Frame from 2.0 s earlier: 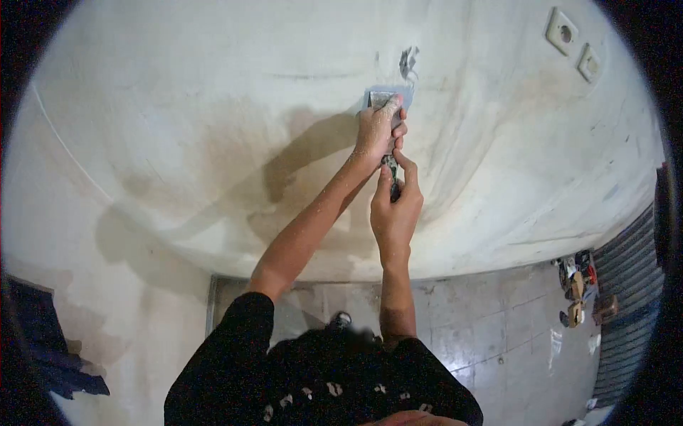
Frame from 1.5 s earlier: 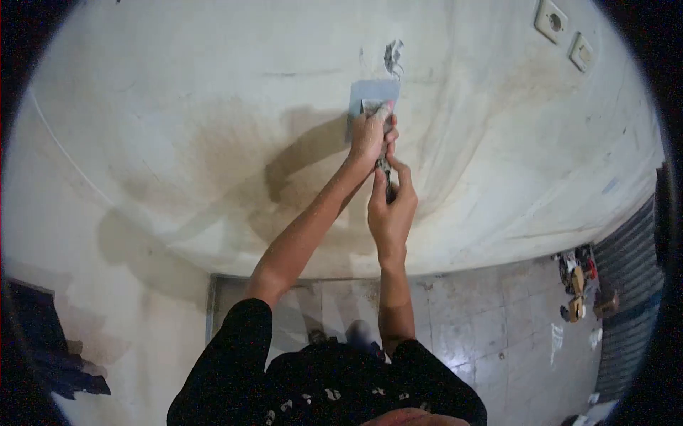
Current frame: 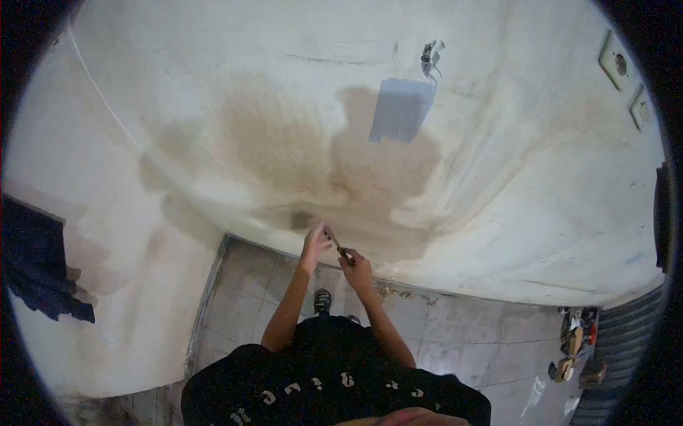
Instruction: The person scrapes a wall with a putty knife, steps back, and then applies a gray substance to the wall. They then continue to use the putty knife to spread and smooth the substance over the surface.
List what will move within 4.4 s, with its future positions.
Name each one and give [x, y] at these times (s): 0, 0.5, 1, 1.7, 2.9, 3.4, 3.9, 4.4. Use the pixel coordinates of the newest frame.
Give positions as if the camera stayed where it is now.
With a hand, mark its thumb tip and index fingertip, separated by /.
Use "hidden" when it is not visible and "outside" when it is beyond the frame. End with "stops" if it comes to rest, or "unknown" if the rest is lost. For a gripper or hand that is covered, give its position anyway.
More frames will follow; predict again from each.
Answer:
metal putty knife with dark handle: [336, 244] [343, 209] [354, 189] [354, 190] [354, 190] [356, 181] [355, 189] [356, 188]
left hand: [321, 225]/[327, 230] [348, 174]/[363, 184] [362, 149]/[376, 161] [365, 147]/[370, 165] [366, 145]/[369, 162] [365, 138]/[370, 157] [365, 146]/[373, 161] [365, 138]/[374, 153]
right hand: [343, 257]/[346, 252] [339, 233]/[349, 220] [353, 210]/[360, 199] [352, 210]/[360, 198] [352, 206]/[360, 198] [350, 204]/[360, 195] [353, 213]/[364, 201] [354, 211]/[365, 200]

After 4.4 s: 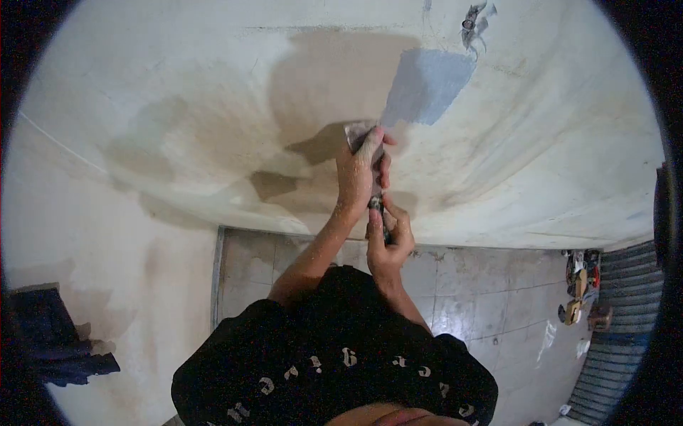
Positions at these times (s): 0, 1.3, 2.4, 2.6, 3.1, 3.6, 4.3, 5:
metal putty knife with dark handle: [374, 186] [379, 171] [372, 189] [373, 190] [373, 188] stops
left hand: [380, 126]/[392, 143] [388, 115]/[395, 135] [378, 133]/[386, 152] [379, 133]/[387, 152] [378, 134]/[386, 154] [379, 131]/[387, 153] [381, 132]/[388, 152] [382, 125]/[387, 146]

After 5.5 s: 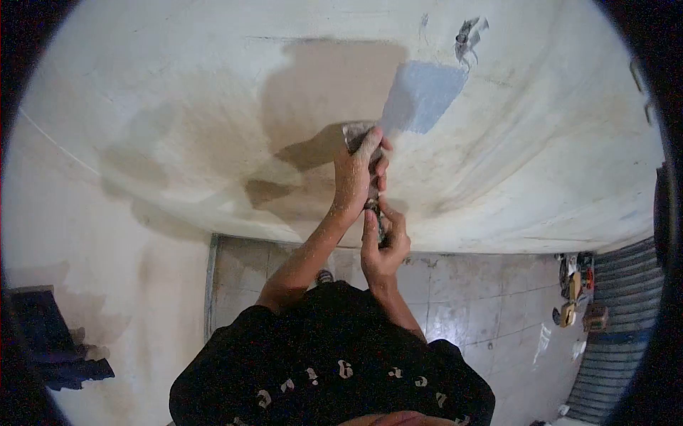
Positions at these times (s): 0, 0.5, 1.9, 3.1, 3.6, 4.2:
metal putty knife with dark handle: [371, 189] [372, 182] [376, 175] stops
left hand: [379, 130]/[385, 152] [378, 128]/[384, 150] [387, 119]/[391, 144] [389, 108]/[391, 136] [386, 108]/[388, 134] [387, 114]/[389, 140]
right hand: [370, 216]/[380, 204] [370, 210]/[381, 197] [373, 205]/[383, 190] stops

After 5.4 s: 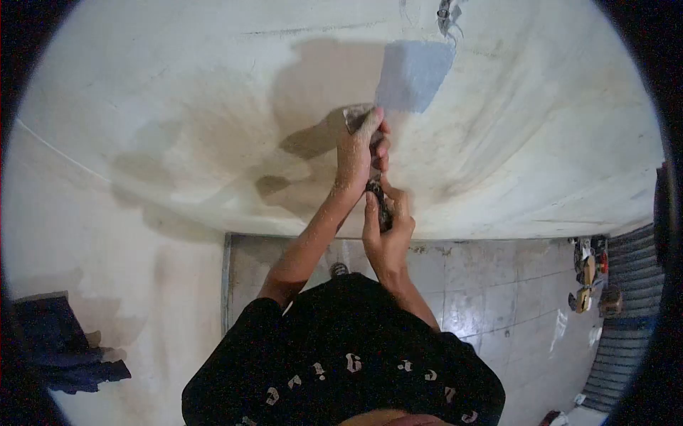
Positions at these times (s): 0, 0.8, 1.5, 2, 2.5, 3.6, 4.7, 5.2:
metal putty knife with dark handle: [372, 171] [372, 170] [379, 159] [377, 157] [375, 151] [369, 166] stops
left hand: [381, 104]/[385, 126] [380, 110]/[384, 133] [389, 92]/[393, 117] [385, 89]/[389, 114] [384, 84]/[387, 109] [381, 101]/[384, 125] [384, 90]/[387, 115] [382, 99]/[386, 121]

